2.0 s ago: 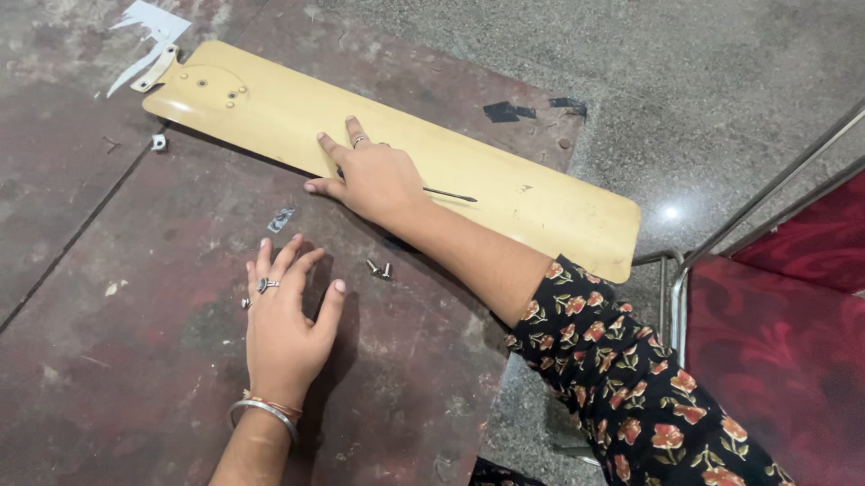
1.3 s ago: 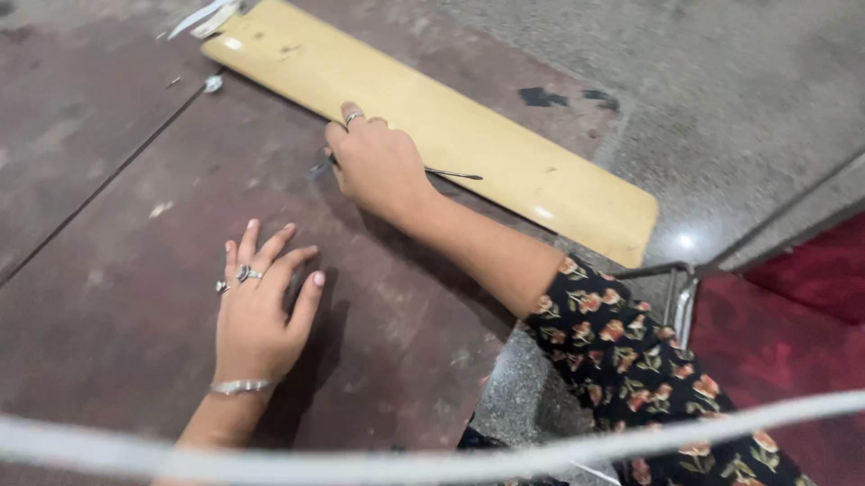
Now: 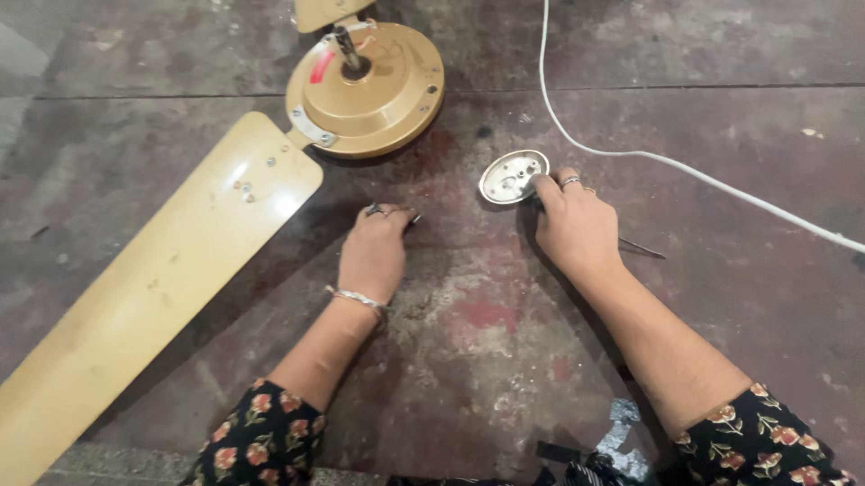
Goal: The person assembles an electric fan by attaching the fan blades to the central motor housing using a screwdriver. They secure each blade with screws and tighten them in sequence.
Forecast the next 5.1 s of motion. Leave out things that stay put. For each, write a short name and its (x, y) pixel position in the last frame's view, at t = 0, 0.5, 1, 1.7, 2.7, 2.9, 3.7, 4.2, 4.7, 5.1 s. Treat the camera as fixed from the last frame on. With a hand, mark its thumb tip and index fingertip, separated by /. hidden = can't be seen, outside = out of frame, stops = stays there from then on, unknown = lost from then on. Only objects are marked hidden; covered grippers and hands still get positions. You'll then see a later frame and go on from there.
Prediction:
black-handled screwdriver: (623, 242) (613, 245) (616, 243) (608, 241) (605, 243) (603, 242) (636, 243) (727, 276) (749, 281) (650, 205)
oval metal cover: (514, 177) (500, 182) (502, 185) (499, 209) (498, 211) (498, 210) (517, 180) (532, 183) (838, 221) (859, 249)
left hand: (394, 228)/(413, 214) (411, 230)/(413, 213) (466, 188)/(467, 161) (487, 174)/(481, 128) (486, 186)/(491, 127) (477, 187)/(488, 125) (524, 221)/(492, 133) (514, 205)/(507, 157) (785, 245)/(776, 202) (821, 248)/(818, 236)
right hand: (550, 209)/(541, 184) (541, 208)/(529, 183) (539, 203)/(534, 186) (529, 201)/(520, 195) (528, 203)/(520, 194) (527, 200)/(518, 193) (553, 188)/(548, 164) (633, 204)/(648, 179) (634, 198)/(652, 174) (638, 201)/(649, 183)

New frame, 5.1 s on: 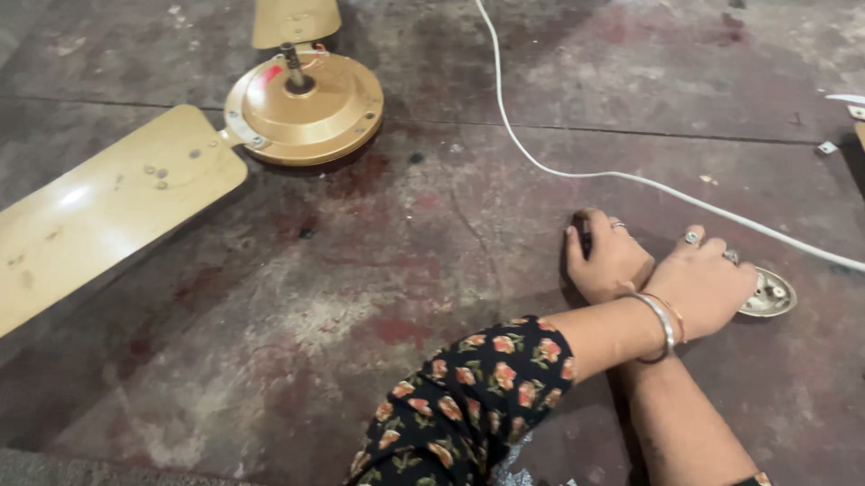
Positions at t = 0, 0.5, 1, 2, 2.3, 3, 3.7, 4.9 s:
black-handled screwdriver: (584, 236) (643, 312) (475, 260) (484, 256) (402, 259) (408, 257) (415, 254) outside
gold ceiling fan motor with two blades: (304, 107) (304, 107) (333, 119) (353, 120) (360, 115) (360, 96) (364, 37) (351, 8)
left hand: (734, 291)/(733, 280) (402, 208)/(377, 155) (341, 168)/(334, 114) (262, 228)/(264, 171) (294, 234)/(290, 189) (356, 198)/(348, 182) (377, 171)/(340, 146) (386, 99)/(355, 65)
right hand: (573, 232)/(585, 216) (565, 243)/(574, 224) (403, 225)/(407, 221) (402, 235)/(399, 225) (390, 254)/(388, 240) (274, 341)/(284, 302) (378, 214)/(379, 194) outside/(474, 479)

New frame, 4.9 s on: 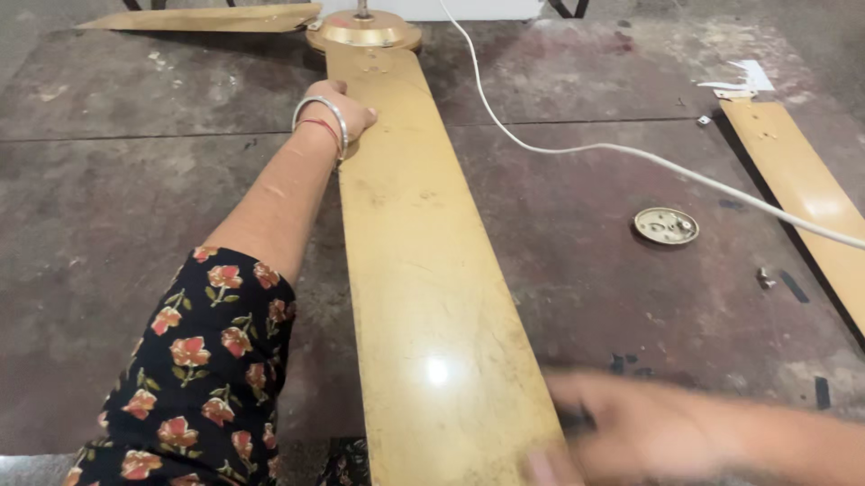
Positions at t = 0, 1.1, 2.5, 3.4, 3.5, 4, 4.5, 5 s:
black-handled screwdriver: (574, 418) (506, 170) (515, 276) (501, 232) (483, 221) (592, 192) hidden hidden
oval metal cover: (665, 225) (665, 225) (665, 225) (665, 225) (665, 225) (665, 225) (688, 220) (723, 194)
gold ceiling fan motor with two blades: (364, 31) (392, 58) (411, 151) (353, 159) (336, 152) (355, 145) (398, 166) (398, 166)
left hand: (373, 113)/(341, 88) (425, 170)/(428, 158) (329, 163)/(337, 131) (276, 202)/(288, 170) (265, 196)/(273, 160) (532, 211)/(546, 184) (666, 258)/(684, 217) (665, 254)/(675, 219)
right hand: (533, 432)/(501, 390) (460, 158)/(459, 121) (462, 259)/(447, 202) (448, 236)/(414, 191) (431, 220)/(395, 180) (569, 206)/(581, 171) (679, 232)/(720, 207) (745, 216)/(792, 205)

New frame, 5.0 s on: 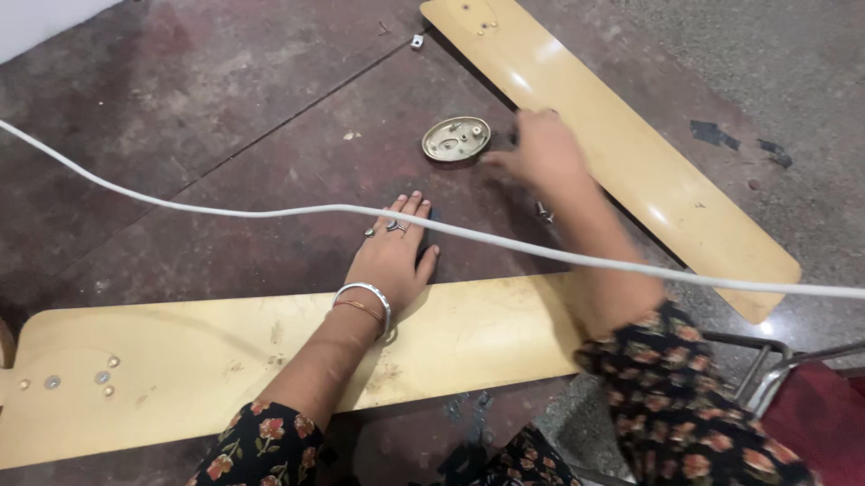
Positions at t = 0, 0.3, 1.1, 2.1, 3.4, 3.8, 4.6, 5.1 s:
black-handled screwdriver: hidden hidden (479, 131) (288, 249) (71, 369) (130, 406) (100, 404) (74, 391)
gold ceiling fan motor with two blades: (4, 358) (4, 358) (4, 358) (4, 358) outside outside outside outside
short metal screw: (549, 216) (528, 199) (464, 144) hidden hidden hidden hidden hidden
left hand: (432, 250)/(423, 202) (435, 249)/(426, 203) (428, 249)/(422, 209) (182, 311)/(173, 264) outside outside outside outside
right hand: (485, 163)/(519, 128) (539, 213)/(547, 196) (463, 142)/(459, 126) (305, 264)/(279, 242) outside (36, 453)/outside outside (23, 441)/outside

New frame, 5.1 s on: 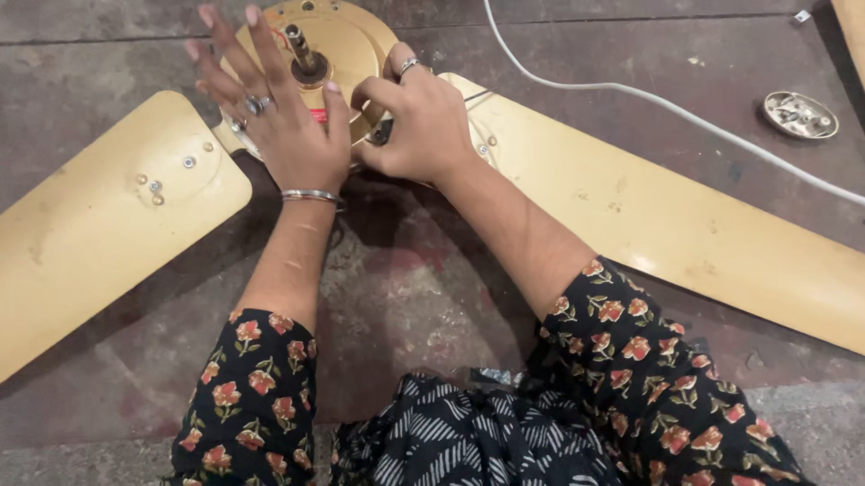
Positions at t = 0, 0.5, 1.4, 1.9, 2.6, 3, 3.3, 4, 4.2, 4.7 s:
black-handled screwdriver: (419, 119) (430, 101) (405, 91) (414, 69) outside (410, 2) (367, 25) (369, 25) (367, 35) (356, 36)
gold ceiling fan motor with two blades: (311, 78) (302, 95) (299, 94) (302, 76) stops
left hand: (328, 99)/(254, 29) (337, 102)/(257, 21) (310, 104)/(254, 25) (327, 109)/(286, 43) (328, 106)/(320, 65) stops
right hand: (371, 134)/(370, 105) (397, 103)/(398, 95) (397, 87)/(398, 73) (382, 46)/(406, 61) outside outside outside outside (345, 4)/outside (355, 6)/outside

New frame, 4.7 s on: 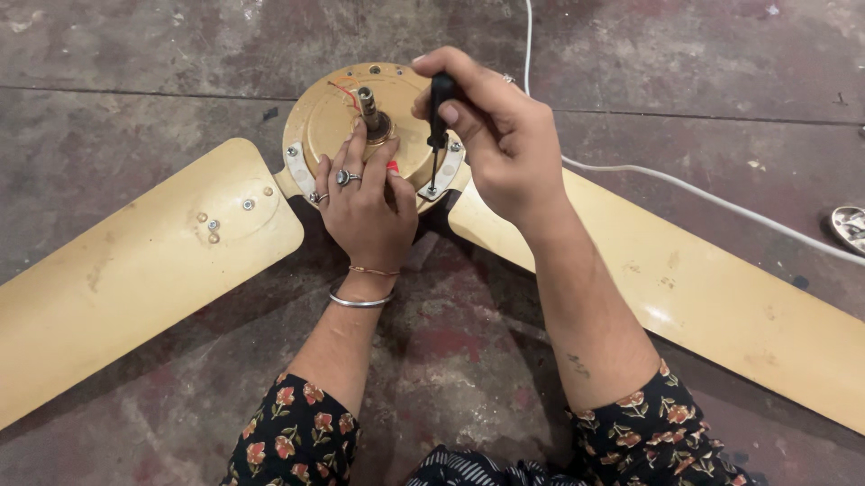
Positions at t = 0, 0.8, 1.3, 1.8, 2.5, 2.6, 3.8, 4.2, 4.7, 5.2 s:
black-handled screwdriver: (438, 132) (444, 127) (448, 131) (437, 126) (423, 123) (426, 114) (456, 137) (463, 121) (453, 126) (445, 120)
left hand: (393, 175)/(392, 140) (424, 145)/(413, 97) (450, 153)/(440, 129) (433, 141)/(427, 108) (434, 139)/(426, 101) (435, 137)/(432, 110) (430, 164)/(430, 147) (437, 169)/(424, 158) (434, 169)/(432, 140) (443, 152)/(444, 106)
right hand: (441, 106)/(427, 68) (450, 88)/(447, 47) (433, 98)/(450, 71) (436, 98)/(430, 70) (430, 107)/(423, 67) (422, 120)/(426, 74) (447, 107)/(461, 73) (473, 93)/(472, 51) (437, 101)/(443, 55) (454, 92)/(443, 36)

